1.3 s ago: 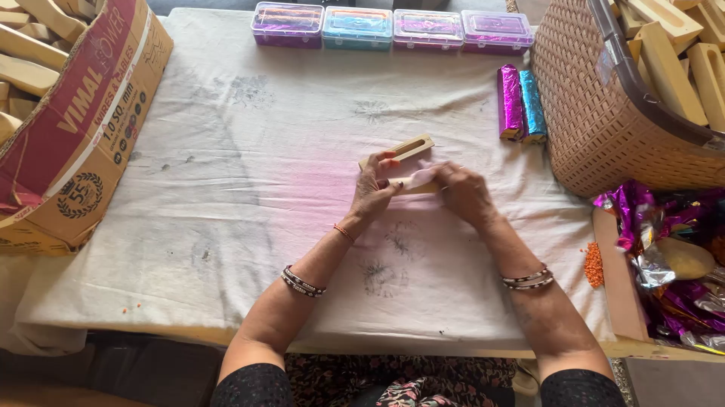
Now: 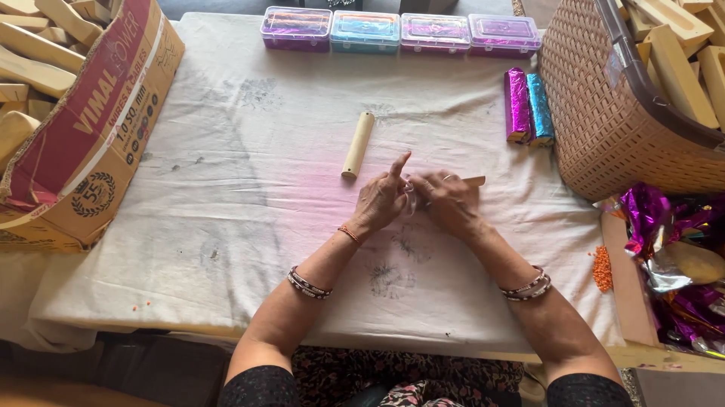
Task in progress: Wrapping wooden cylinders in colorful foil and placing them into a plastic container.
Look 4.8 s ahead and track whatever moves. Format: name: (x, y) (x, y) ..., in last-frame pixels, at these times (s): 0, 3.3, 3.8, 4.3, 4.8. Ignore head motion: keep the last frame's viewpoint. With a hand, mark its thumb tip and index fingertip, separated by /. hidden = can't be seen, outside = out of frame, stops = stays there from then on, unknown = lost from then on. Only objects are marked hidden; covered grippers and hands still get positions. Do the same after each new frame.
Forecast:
grooved wooden half-cylinder: (449, 187) (435, 177) (435, 178) (432, 180) (434, 186)
pale pink cloth: (410, 197) (427, 182) (426, 181) (427, 182) (471, 167)
right hand: (420, 184)/(416, 167) (439, 180)/(434, 161) (438, 179)/(432, 162) (446, 179)/(434, 163) (471, 165)/(477, 143)

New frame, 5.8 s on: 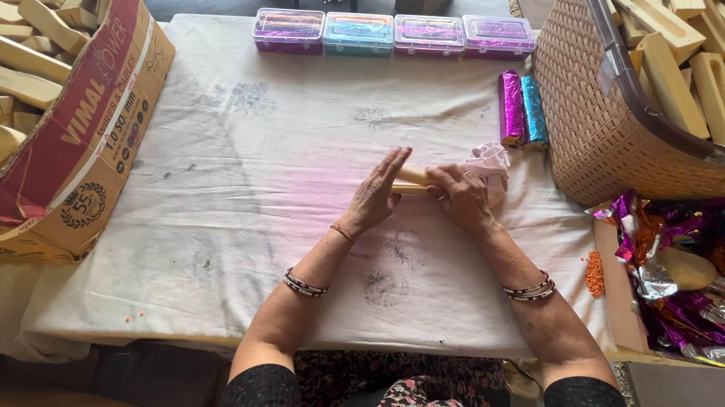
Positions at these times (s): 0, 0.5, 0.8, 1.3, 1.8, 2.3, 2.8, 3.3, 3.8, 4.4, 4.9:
grooved wooden half-cylinder: (412, 188) (415, 190) (414, 195) (427, 185) (425, 191) (418, 186) (418, 193) (420, 194) (417, 191) (426, 197) (426, 197)
grooved wooden half-cylinder: (419, 177) (415, 180) (415, 187) (424, 191) (424, 195) (420, 180) (418, 184) (419, 184) (417, 182) (426, 187) (426, 187)
magenta and silver foil sheet: hidden hidden hidden hidden hidden hidden hidden hidden (694, 307) (709, 313) (709, 302)
left hand: (396, 193)/(407, 148) (407, 198)/(406, 169) (402, 197)/(402, 180) (402, 201)/(403, 183) (397, 202)/(402, 185) (400, 196)/(411, 172) (404, 199)/(409, 175) (410, 198)/(412, 170) (447, 197)/(452, 183) (708, 288)/outside (687, 272)/(699, 241)
right hand: (427, 189)/(428, 171) (429, 187)/(427, 170) (427, 197)/(427, 179) (417, 306)/(424, 314) (499, 291)/(502, 286) (430, 192)/(434, 171) (431, 197)/(433, 173) (577, 228)/(574, 220) (713, 293)/outside (707, 307)/outside outside

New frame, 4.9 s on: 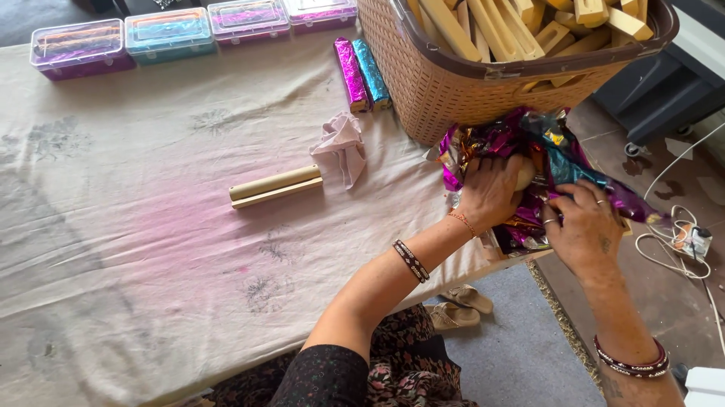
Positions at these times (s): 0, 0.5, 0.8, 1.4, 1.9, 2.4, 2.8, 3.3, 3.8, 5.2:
magenta and silver foil sheet: (535, 215) (552, 209) (559, 214) (592, 279) (532, 313) (362, 228) (283, 202) (285, 232) (251, 238) (246, 204)
left hand: (517, 194)/(516, 164) (527, 190)/(517, 159) (529, 186)/(516, 159) (523, 194)/(522, 168) (510, 232)/(510, 216) (333, 212)/(348, 187) (270, 188)/(262, 165) (254, 194)/(249, 190) (212, 186)/(203, 171) (225, 185)/(190, 150)
right hand: (548, 209)/(553, 204) (574, 234)/(579, 235) (589, 250)/(593, 250) (671, 308)/(679, 304) (560, 256)/(559, 254) (370, 167)/(372, 162) (286, 150)/(282, 147) (265, 170)/(261, 158) (234, 216)/(216, 183) (256, 174)/(249, 167)

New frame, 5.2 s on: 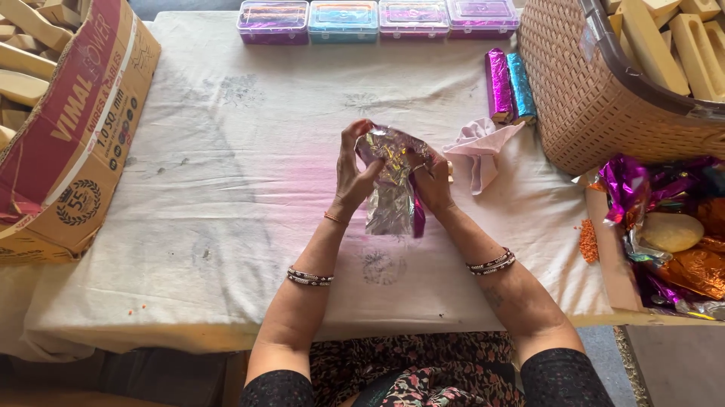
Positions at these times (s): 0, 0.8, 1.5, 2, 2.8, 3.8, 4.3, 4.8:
grooved wooden half-cylinder: hidden (421, 183) (426, 164) (429, 155) (506, 120) (468, 149) (495, 125) (405, 170)
grooved wooden half-cylinder: hidden (420, 175) (428, 157) (430, 150) (503, 133) (471, 145) (491, 123) (405, 164)
magenta and silver foil sheet: (393, 179) (368, 161) (393, 173) (414, 192) (393, 173) (397, 170) (411, 181) (423, 175)
left hand: (385, 156)/(365, 119) (340, 136)/(313, 125) (357, 167)/(348, 130) (400, 175)/(393, 172) (407, 187)/(408, 185) (406, 208)/(415, 198) (417, 193)/(421, 189) (417, 203)/(380, 135)
right hand: (409, 153)/(403, 146) (403, 188)/(403, 161) (444, 170)/(436, 146) (440, 164)/(444, 141) (484, 136)/(503, 120) (471, 157)/(479, 139) (481, 141)/(492, 129) (418, 183)/(417, 155)

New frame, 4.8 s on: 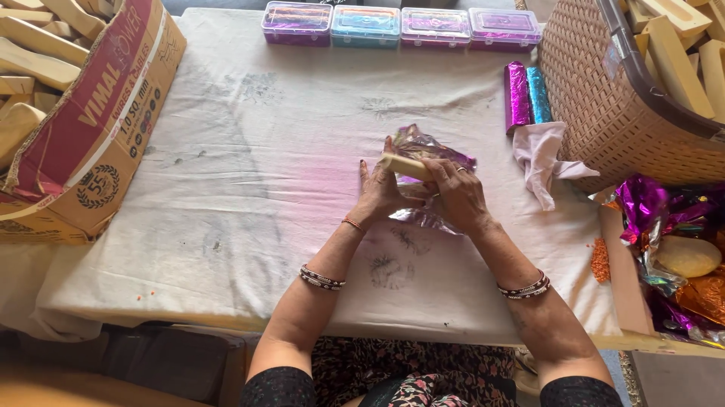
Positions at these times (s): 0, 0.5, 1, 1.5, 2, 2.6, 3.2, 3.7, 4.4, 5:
grooved wooden half-cylinder: (416, 172) (437, 160) (419, 168) (422, 174) (412, 183) (409, 186) hidden hidden hidden hidden
grooved wooden half-cylinder: (416, 166) (438, 154) (420, 162) (423, 168) (412, 177) (410, 179) hidden hidden hidden hidden
magenta and silver foil sheet: (433, 179) (454, 173) (426, 158) (422, 164) (422, 154) (421, 151) (417, 154) stops
left hand: (425, 205)/(393, 136) (422, 205)/(433, 189) (401, 176)/(397, 168) (404, 194)/(397, 141) (404, 196)/(403, 154) (391, 197)/(401, 173) (395, 170)/(396, 168) (396, 171)/(396, 170) (396, 182)/(395, 172) (408, 188)/(408, 179)
right hand: (428, 186)/(429, 158) (462, 179)/(457, 153) (445, 181)/(442, 159) (453, 178)/(459, 160) (428, 192)/(424, 169) (427, 183)/(427, 169) (428, 186)/(431, 171) (429, 193)/(433, 176) (434, 185)/(436, 178) (436, 183)/(439, 177)

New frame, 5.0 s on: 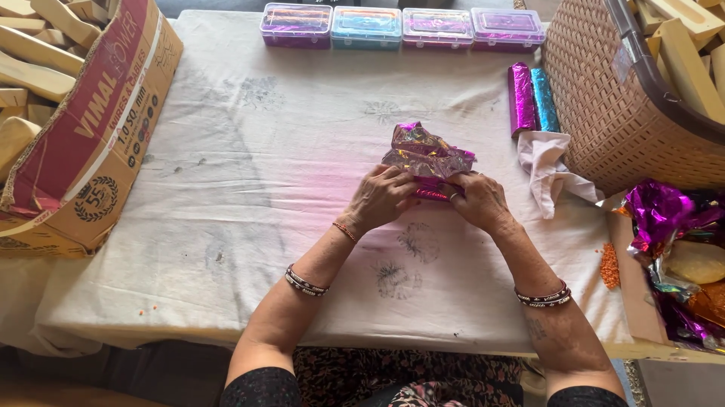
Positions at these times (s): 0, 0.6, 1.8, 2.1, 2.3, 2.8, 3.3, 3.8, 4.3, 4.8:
magenta and silver foil sheet: (427, 165) (432, 180) (422, 171) (424, 174) (422, 171) (422, 166) (426, 165) (423, 185) (422, 179) (419, 175)
left hand: (415, 195)/(415, 186) (408, 197)/(415, 175) (395, 175)/(387, 160) (397, 190)/(402, 171) (396, 184)/(402, 166) (392, 171)/(382, 153) (403, 184)/(399, 177) (403, 201)/(405, 186) (405, 192)/(398, 177) (400, 191)/(396, 169)
right hand: (443, 190)/(447, 183) (471, 180)/(477, 184) (444, 191)/(441, 177) (447, 190)/(442, 177) (447, 185)/(443, 174) (438, 192)/(445, 169) (441, 190)/(445, 170) (443, 202)/(440, 186) (443, 183)/(443, 176) (439, 195)/(442, 172)

